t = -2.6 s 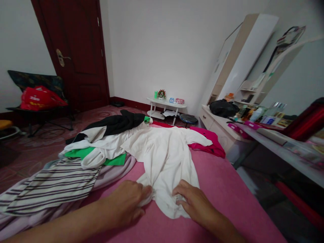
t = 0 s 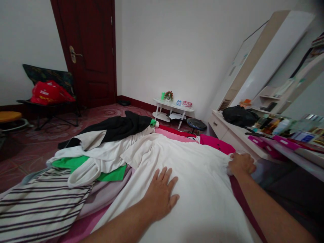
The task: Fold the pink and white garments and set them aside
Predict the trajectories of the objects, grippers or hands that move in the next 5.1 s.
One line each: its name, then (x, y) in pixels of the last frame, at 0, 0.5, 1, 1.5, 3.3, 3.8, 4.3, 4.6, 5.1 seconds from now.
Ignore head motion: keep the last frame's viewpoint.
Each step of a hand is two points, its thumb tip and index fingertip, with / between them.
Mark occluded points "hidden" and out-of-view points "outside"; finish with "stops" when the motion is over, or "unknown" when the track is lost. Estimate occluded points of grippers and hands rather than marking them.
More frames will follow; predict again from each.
white T-shirt with yellow and pink lettering: (185, 186) (179, 190) (173, 194) (173, 194) (174, 205) (192, 207) (189, 199) (189, 193) (190, 183)
left hand: (179, 196)/(179, 178) (179, 197)/(178, 179) (146, 154)/(145, 140) (142, 159)/(144, 147) outside outside (178, 185)/(179, 168) (180, 187)/(177, 173) (180, 185)/(177, 172)
right hand: (230, 157)/(227, 153) (181, 164)/(182, 157) (181, 164)/(183, 156) (182, 164)/(183, 156) (169, 151)/(168, 152) (192, 148)/(189, 145) unknown

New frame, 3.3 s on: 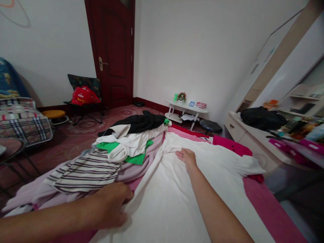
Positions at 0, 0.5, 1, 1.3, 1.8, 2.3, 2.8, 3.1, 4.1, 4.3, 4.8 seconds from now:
white T-shirt with yellow and pink lettering: (185, 189) (201, 191) (199, 187) (199, 185) (201, 177) (199, 177) (196, 179) (198, 180) (204, 197) (203, 194) (202, 193)
left hand: (121, 216)/(122, 210) outside (189, 175)/(190, 161) (191, 178)/(189, 166) (190, 176)/(189, 165) (190, 175)/(188, 165) (190, 176)/(188, 165) (180, 164)/(186, 162) (189, 180)/(197, 178) stops
right hand: (181, 147)/(180, 148) (203, 145)/(201, 143) unknown

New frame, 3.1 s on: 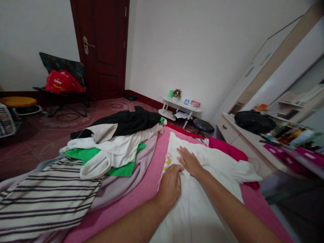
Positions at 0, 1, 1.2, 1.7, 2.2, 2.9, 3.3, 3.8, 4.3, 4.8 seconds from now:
white T-shirt with yellow and pink lettering: (197, 192) (203, 214) (203, 210) (201, 206) (201, 202) (200, 200) (203, 201) (205, 200) (208, 212) (205, 208)
left hand: (178, 175)/(185, 172) (188, 194)/(197, 191) (187, 195)/(198, 191) (187, 194)/(197, 191) (187, 194)/(198, 190) (187, 193)/(197, 190) (187, 193)/(197, 190) (188, 193)/(197, 190) (184, 187)/(190, 178) (186, 191)/(192, 186)
right hand: (180, 155)/(178, 148) (228, 182)/(223, 179) (205, 167)/(210, 165) (208, 170)/(207, 167) (206, 160)/(212, 157) (197, 164)/(196, 157) (246, 175)/(256, 168) (253, 179)/(249, 181) (226, 166)/(222, 151) (232, 185)/(226, 178)

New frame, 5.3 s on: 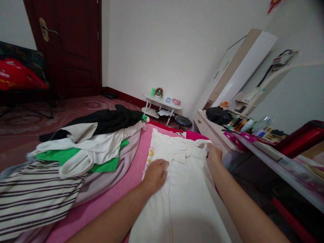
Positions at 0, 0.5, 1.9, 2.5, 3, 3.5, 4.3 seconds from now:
white T-shirt with yellow and pink lettering: (181, 186) (177, 201) (166, 208) (166, 203) (170, 197) (163, 186) (163, 185)
left hand: (166, 175)/(171, 167) (160, 168)/(163, 154) (159, 148)/(164, 146) (172, 158)/(173, 151) (169, 156)/(170, 151) (155, 147)/(152, 143) unknown
right hand: (205, 144)/(201, 142) (210, 202)/(206, 190) outside unknown

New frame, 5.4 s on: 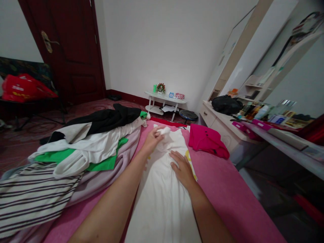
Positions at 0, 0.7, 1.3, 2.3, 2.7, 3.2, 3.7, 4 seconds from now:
white T-shirt with yellow and pink lettering: (165, 182) (169, 177) (172, 174) (168, 194) (170, 206) outside (169, 207) (167, 193)
left hand: (165, 136)/(163, 129) (166, 146)/(166, 145) (161, 143)/(161, 144) (146, 167)/(156, 161) (133, 219)/(154, 212) outside (149, 174)/(152, 170) (150, 170)/(149, 154)
right hand: (174, 162)/(170, 154) (182, 150)/(179, 148) (179, 135)/(176, 133) (196, 173)/(191, 163) (196, 214)/(190, 193) unknown

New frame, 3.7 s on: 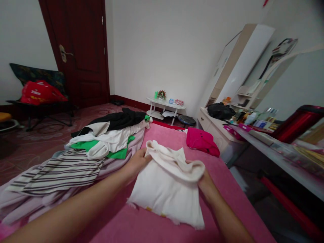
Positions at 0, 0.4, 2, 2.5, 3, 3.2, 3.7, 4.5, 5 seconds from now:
white T-shirt with yellow and pink lettering: (168, 184) (166, 180) (164, 178) (168, 146) (165, 153) stops
left hand: (155, 159)/(156, 158) (153, 161)/(153, 150) unknown
right hand: (188, 173)/(186, 169) (185, 165)/(185, 165) (179, 152)/(180, 152) (188, 159)/(186, 160) (179, 156)/(183, 154) (178, 157)/(184, 153) (179, 165)/(180, 161) (184, 169)/(180, 168) (180, 168)/(176, 169)

